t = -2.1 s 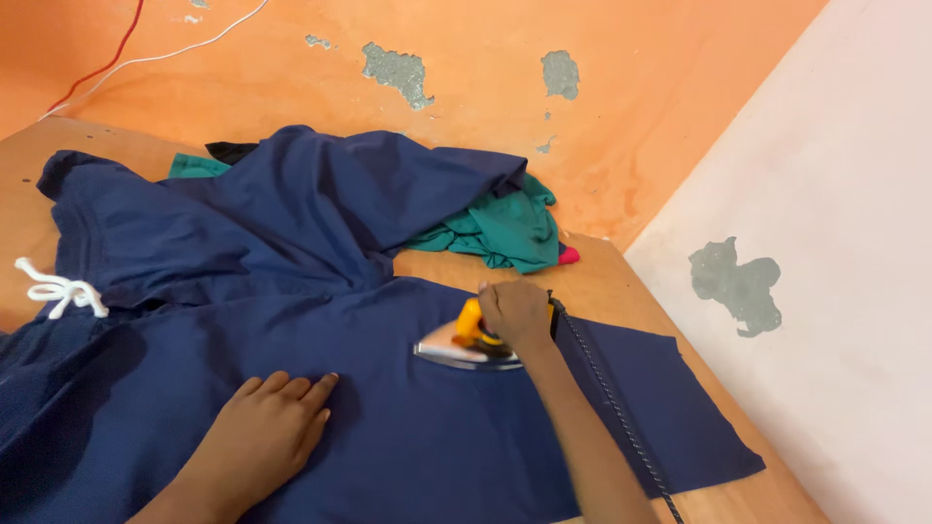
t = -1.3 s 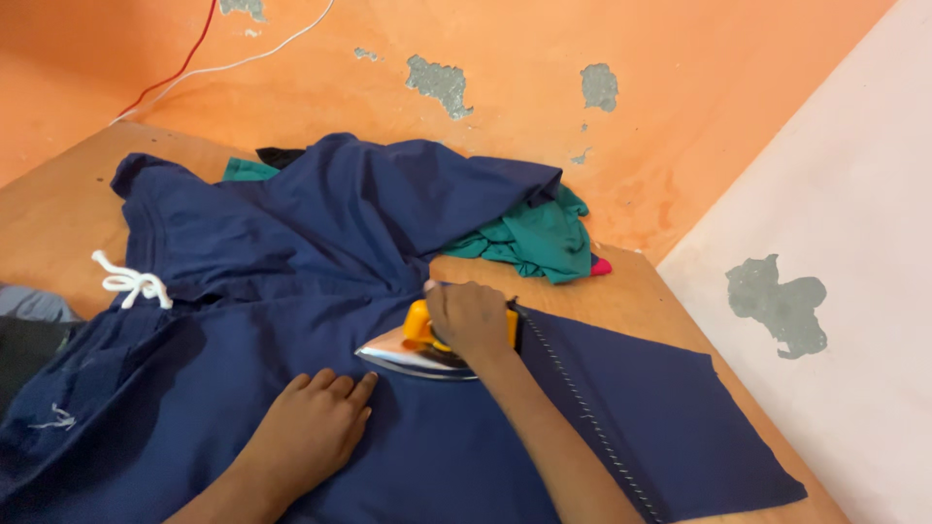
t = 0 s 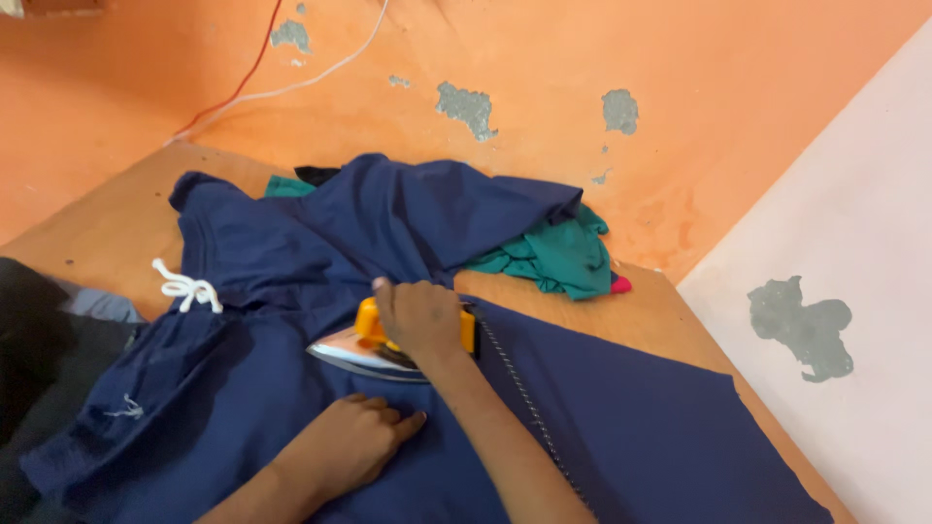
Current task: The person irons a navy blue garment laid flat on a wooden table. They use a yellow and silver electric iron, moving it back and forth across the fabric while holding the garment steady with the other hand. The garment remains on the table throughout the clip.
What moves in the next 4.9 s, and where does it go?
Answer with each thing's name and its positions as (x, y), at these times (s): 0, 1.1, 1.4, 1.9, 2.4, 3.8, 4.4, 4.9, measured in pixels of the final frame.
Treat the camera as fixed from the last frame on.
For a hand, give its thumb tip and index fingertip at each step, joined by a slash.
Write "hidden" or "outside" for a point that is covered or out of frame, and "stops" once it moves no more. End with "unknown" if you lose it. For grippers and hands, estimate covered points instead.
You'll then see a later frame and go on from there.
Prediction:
yellow and silver electric iron: (387, 342) (442, 338) (416, 400) (422, 471) (451, 500) (772, 481) (782, 483) (750, 443)
left hand: (396, 445)/(419, 417) (292, 341)/(300, 327) (299, 341)/(297, 326) (296, 340)/(293, 324) (292, 340)/(293, 323) (382, 444)/(395, 412) stops
right hand: (385, 291)/(402, 301) (433, 300)/(444, 286) (417, 339)/(435, 349) (420, 410)/(443, 433) (457, 434)/(484, 461) (771, 436)/(778, 452) (785, 461)/(796, 441) (756, 403)/(760, 405)

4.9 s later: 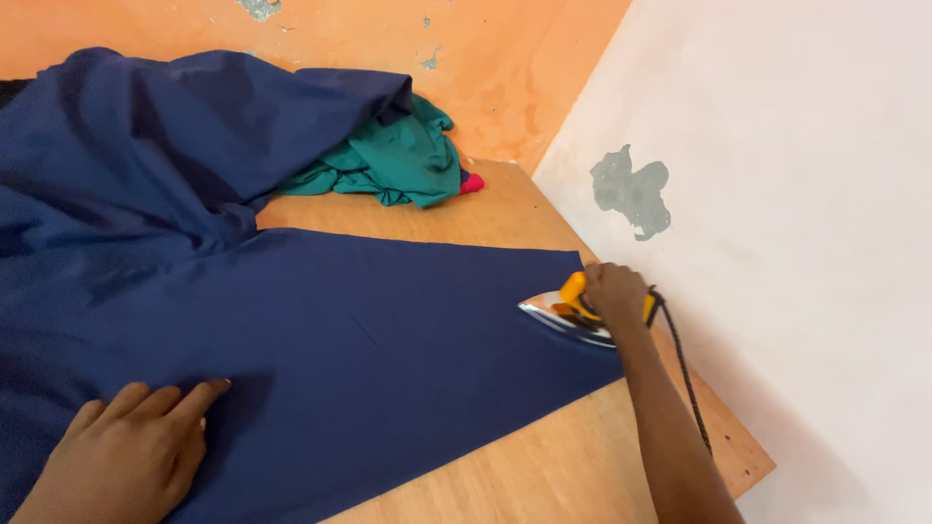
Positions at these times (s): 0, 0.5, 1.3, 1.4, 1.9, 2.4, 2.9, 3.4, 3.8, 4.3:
yellow and silver electric iron: (582, 310) (573, 293) (523, 289) (544, 267) (447, 276) (393, 267) (346, 271) (318, 259) (287, 289) (365, 276)
left hand: (200, 427)/(210, 384) (187, 432)/(203, 382) (193, 434)/(207, 385) (197, 430)/(213, 380) (186, 426)/(211, 372) (202, 420)/(222, 372) (207, 432)/(228, 388) (60, 362)/(74, 324) stops
right hand: (586, 276)/(589, 277) (578, 257)/(581, 253) (530, 245)/(532, 247) (549, 236)/(557, 231) (453, 236)/(458, 229) (388, 219)/(400, 217) (337, 217)/(353, 221) (302, 194)/(330, 220) (273, 236)/(300, 242) (355, 235)/(370, 225)

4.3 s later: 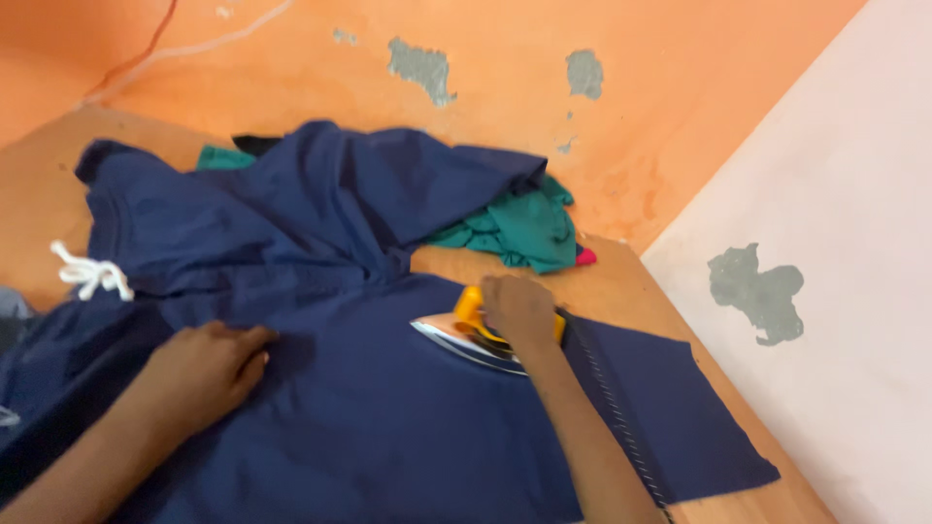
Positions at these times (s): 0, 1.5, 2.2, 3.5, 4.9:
yellow and silver electric iron: (484, 332) (553, 378) (443, 363) (347, 329) (516, 436)
left hand: (264, 361)/(273, 337) (246, 352)/(253, 335) (252, 349)/(255, 333) (201, 336)/(204, 323) (328, 391)/(341, 358)
right hand: (480, 295)/(493, 288) (553, 320)/(566, 334) (438, 302)/(462, 327) (335, 262)/(363, 290) (504, 373)/(529, 397)

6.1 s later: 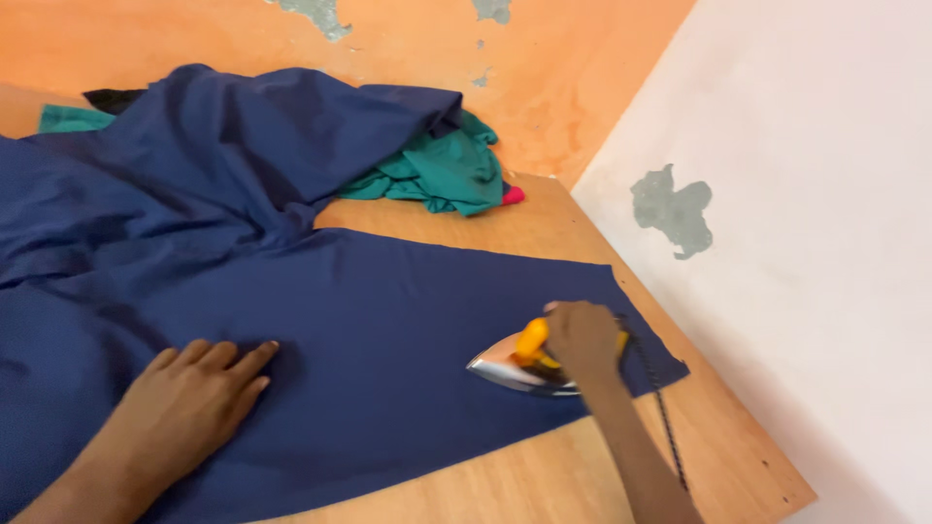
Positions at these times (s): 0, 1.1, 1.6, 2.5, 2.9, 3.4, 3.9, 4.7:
yellow and silver electric iron: (542, 360) (590, 371) (550, 352) (569, 295) (552, 297) (533, 300) (552, 285) (419, 325)
left hand: (259, 388)/(270, 344) (216, 383)/(264, 349) (225, 385)/(262, 347) (217, 396)/(272, 337) (211, 395)/(270, 343) (382, 348)/(410, 319) (388, 342)/(411, 315) (271, 287)/(296, 262)
right hand: (552, 310)/(557, 321) (608, 325)/(609, 336) (571, 304)/(572, 316) (569, 257)/(578, 254) (556, 286)/(566, 266) (538, 275)/(550, 262) (555, 271)/(562, 253) (421, 266)/(438, 284)

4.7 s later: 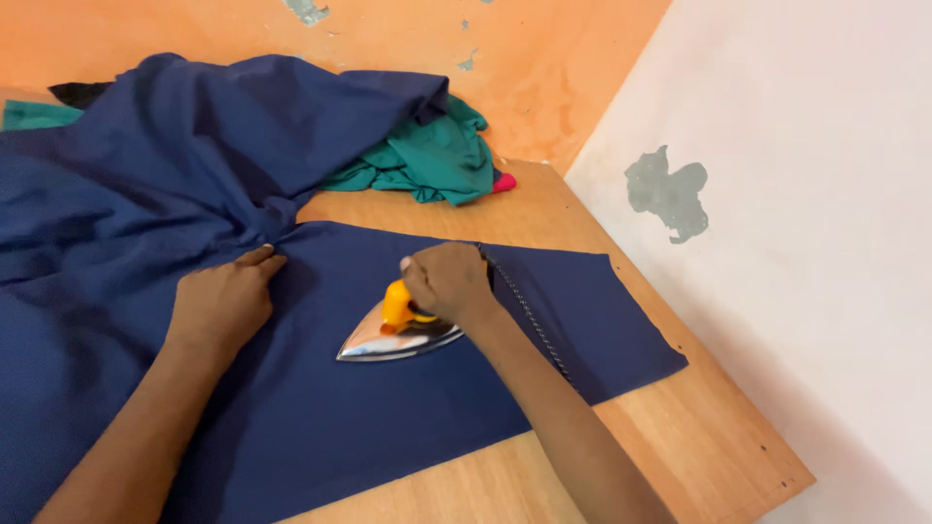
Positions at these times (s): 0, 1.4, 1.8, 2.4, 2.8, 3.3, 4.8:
yellow and silver electric iron: (408, 317) (306, 295) (287, 288) (356, 279) (388, 319) (381, 371) (385, 318)
left hand: (254, 282)/(279, 256) (161, 273)/(182, 268) (169, 276)/(177, 271) (156, 267)/(156, 264) (158, 273)/(147, 265) (156, 270)/(149, 261) (228, 282)/(230, 255)
right hand: (408, 257)/(426, 275) (284, 218)/(310, 245) (264, 208)/(293, 239) (342, 211)/(363, 235) (376, 249)/(399, 274) (375, 303)/(401, 318) (386, 259)/(408, 270)

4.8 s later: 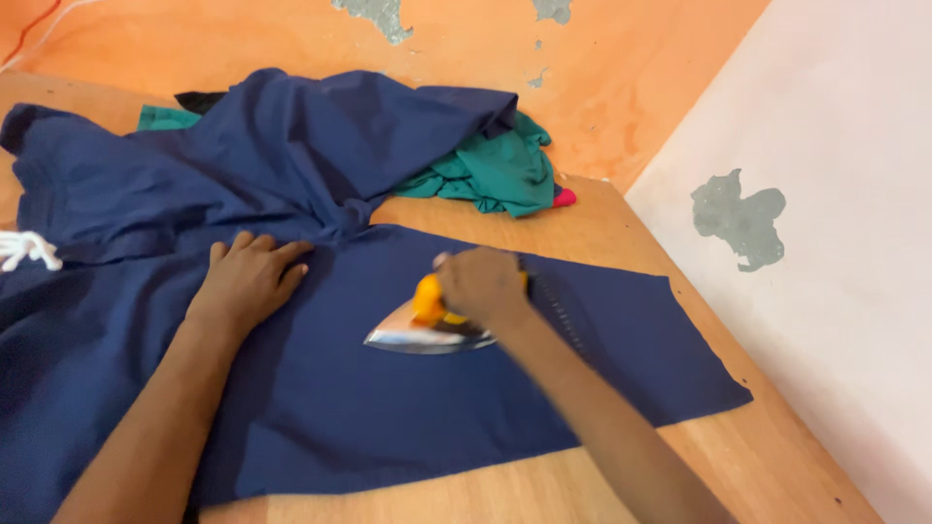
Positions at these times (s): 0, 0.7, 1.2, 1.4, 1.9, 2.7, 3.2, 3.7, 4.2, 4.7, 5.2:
yellow and silver electric iron: (438, 316) (588, 275) (643, 286) (631, 316) (597, 337) (440, 326) (386, 310) (380, 285) (409, 275) (342, 331) (402, 406)
left hand: (300, 269)/(304, 244) (294, 270)/(319, 253) (296, 269)/(318, 252) (297, 271)/(319, 252) (293, 261)/(312, 244) (297, 262)/(314, 246) (293, 260)/(309, 247) (264, 259)/(276, 242) (234, 253)/(244, 241) (230, 255)/(242, 242) (227, 256)/(236, 245)
right hand: (444, 259)/(463, 271) (592, 239)/(598, 233) (654, 250)/(655, 270) (648, 268)/(644, 283) (615, 293)/(611, 309) (441, 269)/(451, 285) (378, 250)/(392, 267) (370, 221)/(396, 248) (408, 223)/(425, 233) (334, 272)/(362, 287) (399, 351)/(422, 370)

